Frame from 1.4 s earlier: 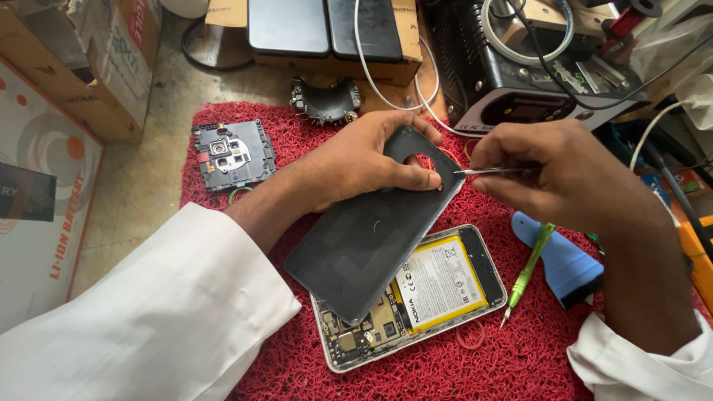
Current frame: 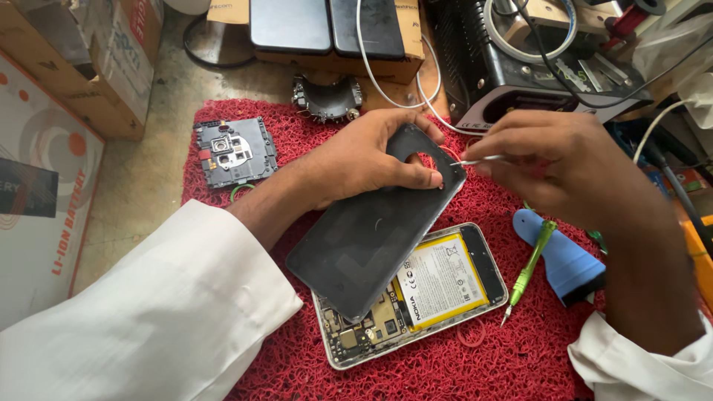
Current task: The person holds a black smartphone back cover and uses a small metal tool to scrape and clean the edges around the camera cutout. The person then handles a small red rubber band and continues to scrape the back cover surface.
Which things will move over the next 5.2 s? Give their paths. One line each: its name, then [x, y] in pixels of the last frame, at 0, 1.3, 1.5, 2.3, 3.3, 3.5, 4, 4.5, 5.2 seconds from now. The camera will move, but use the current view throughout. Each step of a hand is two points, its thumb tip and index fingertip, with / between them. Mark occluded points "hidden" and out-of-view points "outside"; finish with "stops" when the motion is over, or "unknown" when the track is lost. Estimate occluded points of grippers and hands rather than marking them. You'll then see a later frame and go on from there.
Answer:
black phone back cover: [375, 226] [373, 226] [374, 225] [434, 247] [362, 208] [363, 210] [419, 149] [422, 160] [365, 214]
thin metal tweezers: [494, 159] [492, 160] [491, 152] hidden [503, 132] [503, 130] [477, 151] [491, 148] [511, 140]
left hand: [438, 186]/[439, 144] [436, 185]/[437, 145] [438, 186]/[440, 145] [442, 261]/[454, 240] [444, 168]/[445, 129] [442, 170]/[443, 130] [427, 179]/[429, 145] [434, 182]/[434, 146] [445, 175]/[443, 136]
right hand: [482, 177]/[472, 158] [478, 177]/[480, 157] [477, 168]/[474, 149] [503, 260]/[493, 250] [482, 147]/[480, 124] [485, 149]/[476, 124] [475, 161]/[463, 141] [477, 163]/[469, 140] [486, 158]/[481, 123]

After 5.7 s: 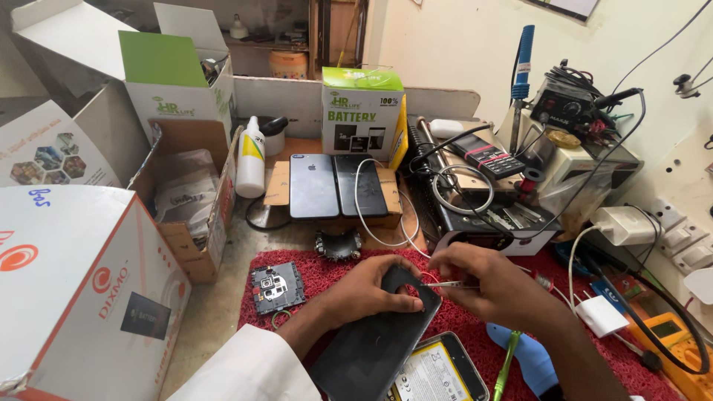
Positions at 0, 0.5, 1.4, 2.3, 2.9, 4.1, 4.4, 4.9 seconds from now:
right hand: [442, 294]/[434, 270] [443, 293]/[430, 276] [439, 291]/[426, 273] [445, 296]/[436, 280] stops

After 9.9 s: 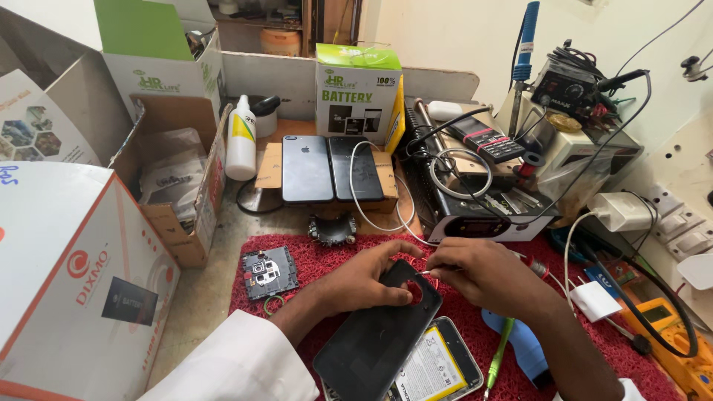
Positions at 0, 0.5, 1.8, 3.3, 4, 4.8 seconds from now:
black phone back cover: [377, 331] [376, 331] [380, 334] [372, 334] [390, 276] [414, 290]
thin metal tweezers: [446, 270] [446, 266] [436, 260] [438, 269] [420, 272] [425, 265]
left hand: [410, 300]/[421, 257] [410, 300]/[421, 258] [406, 282]/[419, 290] [405, 287]/[418, 292] [403, 276]/[395, 272] [395, 261]/[391, 262]

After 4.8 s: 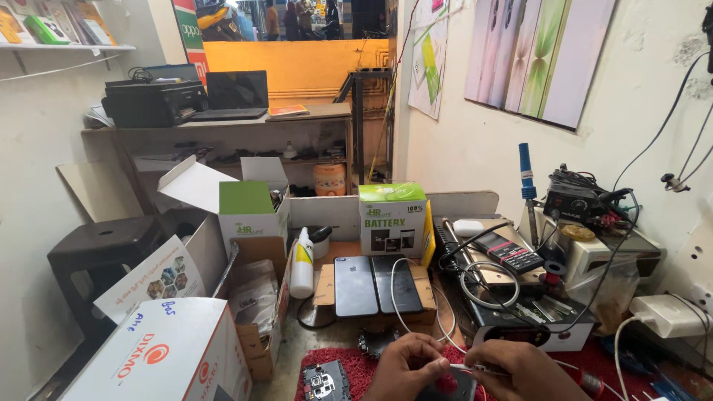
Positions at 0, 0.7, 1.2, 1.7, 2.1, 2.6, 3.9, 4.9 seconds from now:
thin metal tweezers: [474, 369] [475, 368] [468, 360] [471, 365] [469, 361] [466, 356] [423, 378] [435, 370]
small razor blade: hidden hidden hidden hidden hidden hidden [534, 313] [494, 332]
left hand: [444, 365]/[441, 366] [441, 361]/[441, 361] [437, 350]/[436, 356] [444, 362]/[442, 356] [441, 357]/[439, 357] [432, 348]/[432, 350] [435, 350]/[443, 360] [441, 351]/[449, 354]
right hand: [474, 378]/[466, 361] [472, 372]/[468, 362] [479, 368]/[470, 356] [474, 371]/[469, 359] [482, 367]/[472, 355] [482, 371]/[473, 357] [548, 323]/[552, 317] [511, 333]/[504, 338]

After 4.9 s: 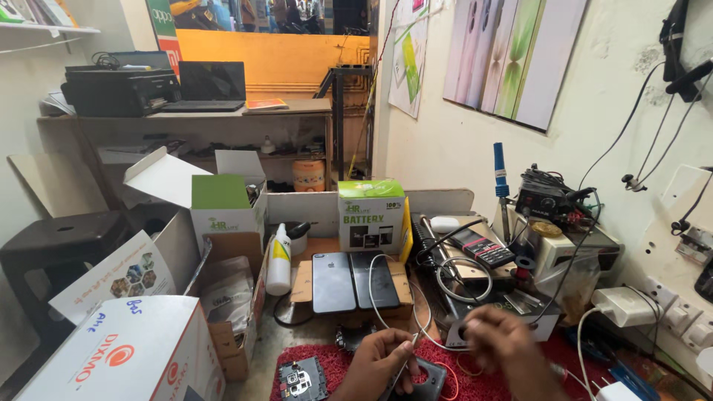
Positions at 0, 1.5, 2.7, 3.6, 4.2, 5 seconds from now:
thin metal tweezers: [403, 362] [421, 366] [433, 355] [428, 357] [422, 360] [429, 360]
small razor blade: [460, 324] [426, 356] [430, 350] [428, 348] [427, 350] [433, 351]
left hand: [410, 343]/[417, 346] [433, 363]/[433, 348] [435, 361]/[428, 365] [436, 360]/[428, 364] [434, 364]/[425, 357] [439, 362]/[425, 365]
right hand: [476, 324]/[470, 329] [442, 355]/[440, 362] [447, 351]/[447, 359] stops

